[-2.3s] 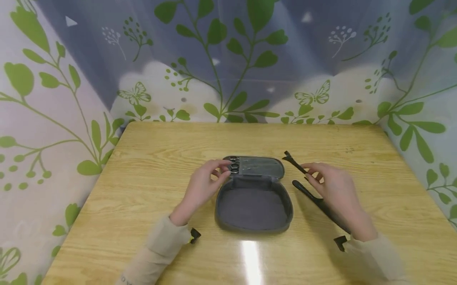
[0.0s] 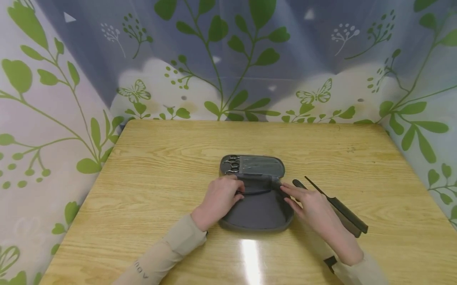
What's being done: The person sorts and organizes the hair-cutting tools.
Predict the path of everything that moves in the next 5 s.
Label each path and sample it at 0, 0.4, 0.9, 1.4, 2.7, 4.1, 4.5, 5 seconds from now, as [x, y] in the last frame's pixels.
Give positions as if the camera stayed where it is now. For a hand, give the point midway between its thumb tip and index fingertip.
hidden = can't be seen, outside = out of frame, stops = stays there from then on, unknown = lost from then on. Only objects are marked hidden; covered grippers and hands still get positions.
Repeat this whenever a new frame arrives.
black rat-tail comb: [337, 204] [337, 204] [337, 204] [337, 204] [337, 205] [285, 184] [260, 198] [259, 199]
left hand: [243, 193] [244, 192] [243, 191] [242, 181] [226, 183] [245, 180] [251, 198] [248, 203]
right hand: [279, 190] [280, 191] [280, 192] [279, 191] [337, 204] [292, 182] [267, 193] [268, 191]

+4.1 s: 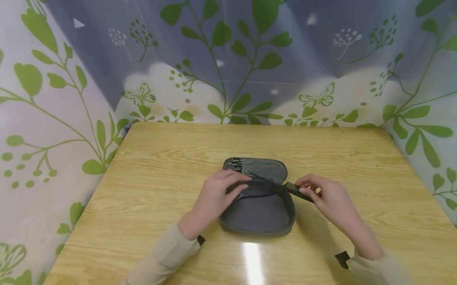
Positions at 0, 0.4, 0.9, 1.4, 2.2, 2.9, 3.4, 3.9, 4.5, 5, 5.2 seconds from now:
black rat-tail comb: [287, 187] [262, 200] [261, 202] [256, 200] [259, 203] [258, 207] stops
wide black comb with handle: [342, 217] [342, 217] [342, 217] [342, 217] [342, 217] [342, 217] [342, 217] [330, 209] [333, 202] [328, 182] [313, 180]
left hand: [248, 182] [253, 200] [250, 205] [242, 204] [248, 202] [235, 212] [235, 199] [229, 186] [228, 186] [228, 185] [230, 181]
right hand: [294, 185] [270, 195] [270, 193] [287, 188] [284, 192] [284, 193] [311, 191] [333, 212] [334, 207] [328, 189] [314, 185]

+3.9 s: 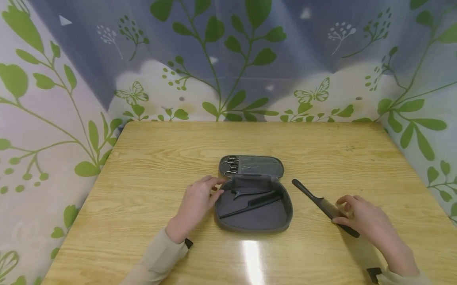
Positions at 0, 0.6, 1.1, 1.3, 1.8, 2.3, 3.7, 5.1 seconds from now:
wide black comb with handle: [326, 207] [328, 200] [323, 181] [308, 180] [269, 205] [260, 209] [258, 204] [238, 213]
left hand: [225, 185] [225, 185] [225, 184] [227, 180] [246, 192] [246, 204] [242, 199] [215, 201]
right hand: [330, 208] [330, 203] [324, 185] [311, 182] [278, 197] [269, 200] [280, 189] [238, 207]

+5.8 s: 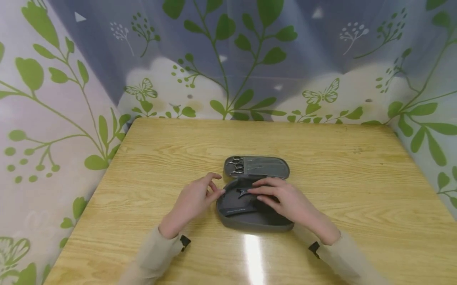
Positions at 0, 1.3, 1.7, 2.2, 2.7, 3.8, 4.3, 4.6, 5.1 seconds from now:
gray zippered tool case: [257, 196] [258, 193] [258, 191] [258, 189] [259, 180] [257, 193] stops
left hand: [223, 182] [232, 164] [234, 164] [235, 164] [235, 157] [234, 170] [235, 172] [231, 173] [240, 168]
right hand: [253, 192] [283, 155] [282, 147] [281, 142] [282, 139] [281, 197] [278, 201] [276, 205] [282, 176]

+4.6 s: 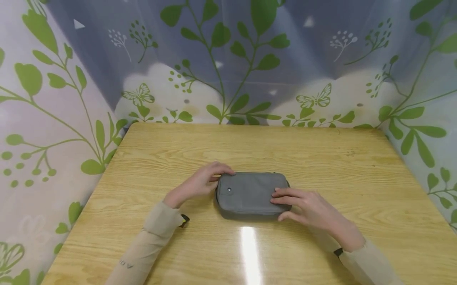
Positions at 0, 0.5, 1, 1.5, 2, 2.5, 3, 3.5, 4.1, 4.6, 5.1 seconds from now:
left hand: [228, 175] [236, 170] [259, 193] stops
right hand: [272, 207] [277, 179] [272, 169] [278, 172] [285, 176] [289, 182] [293, 193] [294, 208] [286, 215] [266, 216] [269, 216]

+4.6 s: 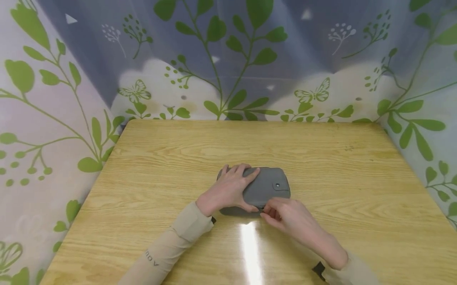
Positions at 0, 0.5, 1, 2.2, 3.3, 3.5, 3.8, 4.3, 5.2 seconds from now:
left hand: [257, 187] [259, 192] [267, 209] [253, 211] [229, 212] [223, 210] [218, 207] [212, 199] [212, 177]

